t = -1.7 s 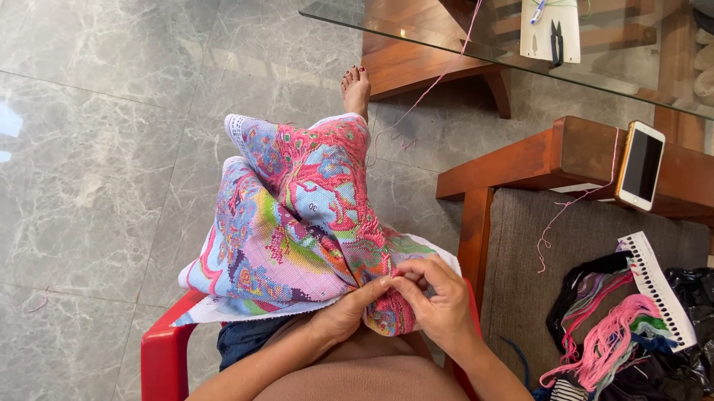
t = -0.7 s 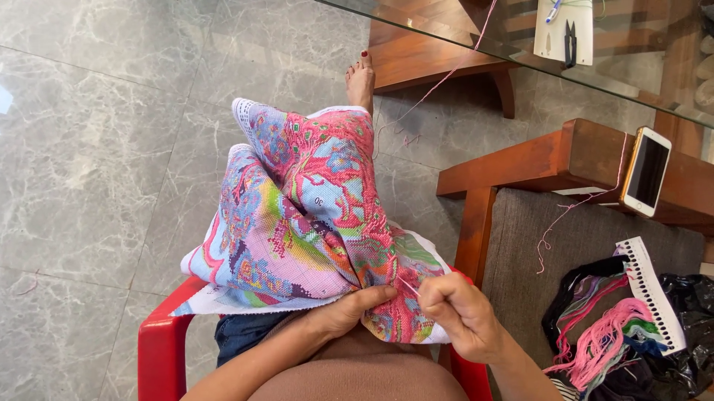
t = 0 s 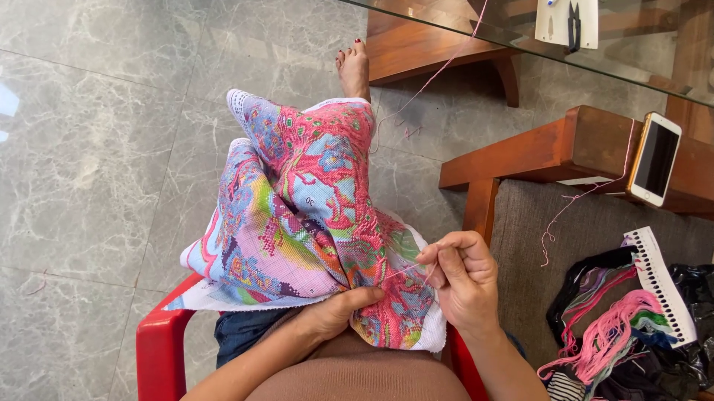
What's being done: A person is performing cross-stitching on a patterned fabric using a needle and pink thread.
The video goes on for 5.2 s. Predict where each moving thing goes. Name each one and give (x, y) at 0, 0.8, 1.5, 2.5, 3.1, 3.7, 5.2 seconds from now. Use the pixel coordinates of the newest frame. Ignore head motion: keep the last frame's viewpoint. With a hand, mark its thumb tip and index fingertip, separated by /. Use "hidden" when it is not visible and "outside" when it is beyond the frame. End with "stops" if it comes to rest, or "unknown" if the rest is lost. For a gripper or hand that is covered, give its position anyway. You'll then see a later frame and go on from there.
sewing needle with pink thread: (427, 275) (390, 305) (386, 276) (385, 274) (386, 272) (377, 268) (381, 313)
left hand: (383, 291)/(396, 269) (383, 289)/(393, 279) (381, 285)/(390, 262) (380, 282)/(398, 271) (381, 281)/(392, 280) (373, 278)/(389, 260) (382, 284)/(394, 281)
right hand: (445, 251)/(442, 251) (398, 307)/(391, 305) (399, 283)/(391, 272) (402, 278)/(392, 272) (403, 273)/(401, 286) (384, 271)/(383, 271) (385, 326)/(381, 318)

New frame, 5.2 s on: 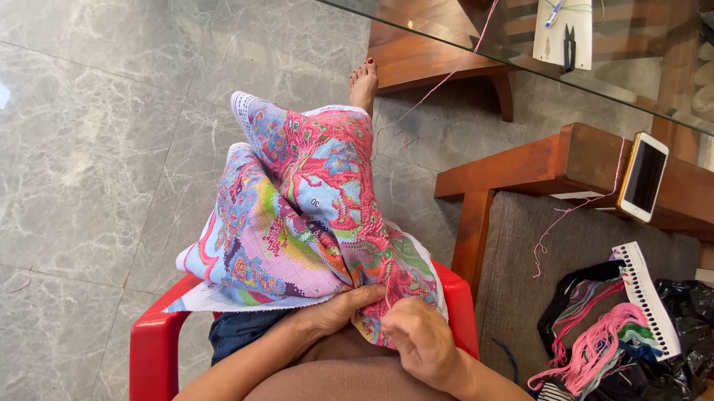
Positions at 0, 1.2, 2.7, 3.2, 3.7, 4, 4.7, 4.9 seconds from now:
colorful patterned cross-stitch fabric: (312, 225) (317, 224) (308, 221) (301, 230) stops
sewing needle with pink thread: (386, 315) (406, 269) (377, 276) (354, 286) (363, 238) (365, 259) (352, 284) (352, 283)
left hand: (384, 288)/(396, 286) (398, 281)/(403, 265) (373, 279)/(383, 276) (359, 309)/(375, 294) (354, 309)/(373, 291) (354, 303)/(371, 285) (349, 293)/(371, 277) (349, 293)/(370, 277)
right hand: (390, 328)/(385, 321) (419, 273)/(411, 267) (375, 294)/(383, 271) (359, 282)/(360, 287) (369, 238)/(364, 241) (376, 256)/(366, 254) (373, 275)/(358, 283) (373, 276)/(359, 280)

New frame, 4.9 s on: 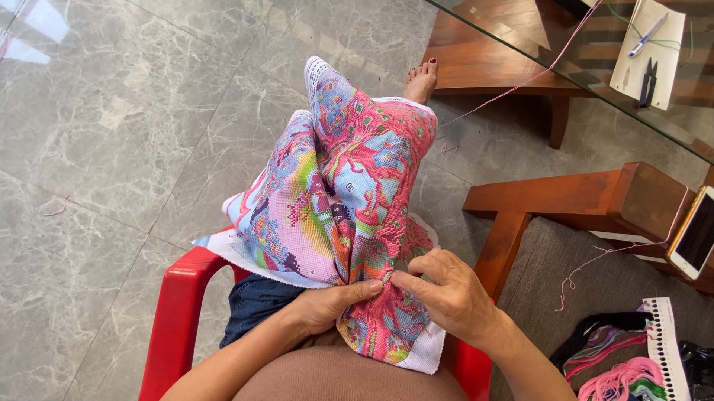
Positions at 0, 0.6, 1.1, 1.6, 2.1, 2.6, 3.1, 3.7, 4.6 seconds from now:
sewing needle with pink thread: (388, 276) (388, 277) (386, 273) (387, 273) (405, 268) (411, 316) (402, 329) (427, 281) (425, 280)
left hand: (381, 285)/(401, 274) (381, 287)/(402, 277) (381, 281)/(399, 269) (380, 280)/(397, 270) (395, 290)/(414, 283) (410, 294)/(417, 301) (407, 293)/(421, 297) (409, 290)/(427, 281) (409, 289)/(427, 280)
right hand: (410, 274)/(397, 274) (404, 277)/(393, 277) (399, 271)/(390, 272) (393, 276)/(392, 271) (413, 288)/(403, 281) (413, 338)/(403, 335) (419, 341)/(401, 333) (440, 288)/(434, 281) (439, 287)/(430, 281)

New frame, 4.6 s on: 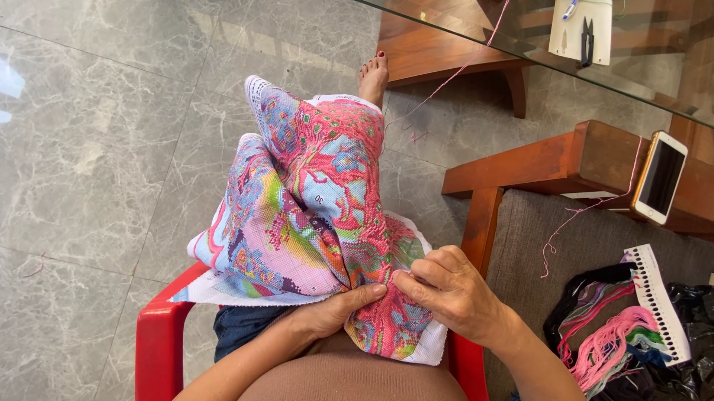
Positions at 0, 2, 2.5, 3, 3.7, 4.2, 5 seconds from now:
left hand: (382, 286)/(401, 273) (394, 281)/(400, 284) (384, 278)/(395, 261) (384, 278)/(394, 259) (385, 279)/(397, 256) (388, 268)/(409, 260) (384, 278)/(395, 265)
right hand: (406, 280)/(397, 275) (399, 277)/(398, 273) (412, 260)/(400, 272) (399, 271)/(399, 276) (418, 265)/(402, 274) (414, 265)/(406, 277) (398, 271)/(399, 276)

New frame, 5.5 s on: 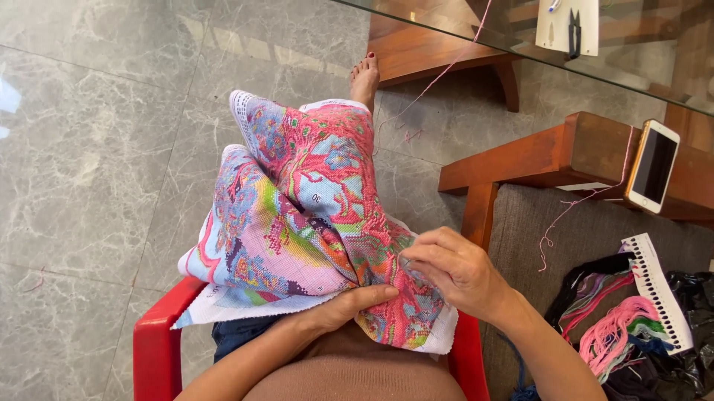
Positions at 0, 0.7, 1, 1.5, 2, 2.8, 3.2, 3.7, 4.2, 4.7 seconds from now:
sewing needle with pink thread: (402, 254) (407, 259) (394, 290) (393, 313) (412, 277) (410, 267) (408, 268) (404, 265) (371, 283) (357, 282)
left hand: (399, 288)/(408, 275) (407, 285)/(416, 259) (404, 295)/(420, 290) (400, 289)/(399, 298) (398, 270)/(410, 259) (397, 275)/(406, 252) (397, 276)/(404, 252) (394, 276)/(395, 276) (359, 294)/(368, 294) (329, 310)/(356, 299)
right hand: (412, 264)/(404, 253) (416, 275)/(408, 269) (402, 290)/(396, 285) (395, 324)/(392, 328) (422, 298)/(411, 294) (418, 277)/(415, 265) (420, 272)/(412, 266) (421, 269)/(416, 280) (388, 283)/(382, 295) (363, 284)/(361, 286)

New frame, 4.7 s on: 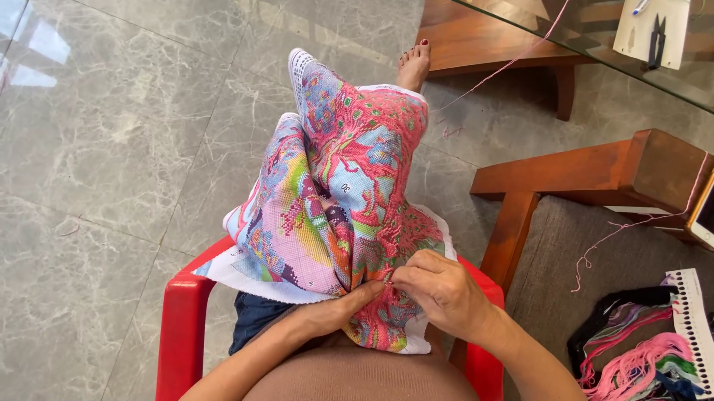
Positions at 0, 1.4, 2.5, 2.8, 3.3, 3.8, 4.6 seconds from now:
colorful patterned cross-stitch fabric: (335, 208) (336, 209) (349, 211) (347, 212) (349, 213) (349, 212) (355, 212)
sewing needle with pink thread: (390, 277) (403, 278) (415, 304) (419, 313) (437, 279) (435, 276) (442, 268)
left hand: (348, 298)/(378, 292) (358, 281)/(388, 284) (414, 290)/(424, 297) (414, 289)/(420, 283) (419, 291)/(427, 264) (418, 289)/(427, 262) (430, 281)/(442, 265)
right hand: (397, 280)/(394, 281) (410, 274)/(408, 281) (423, 317)/(419, 321) (423, 324)/(419, 321) (446, 289)/(442, 277) (449, 286)/(440, 276) (450, 275)/(446, 268)

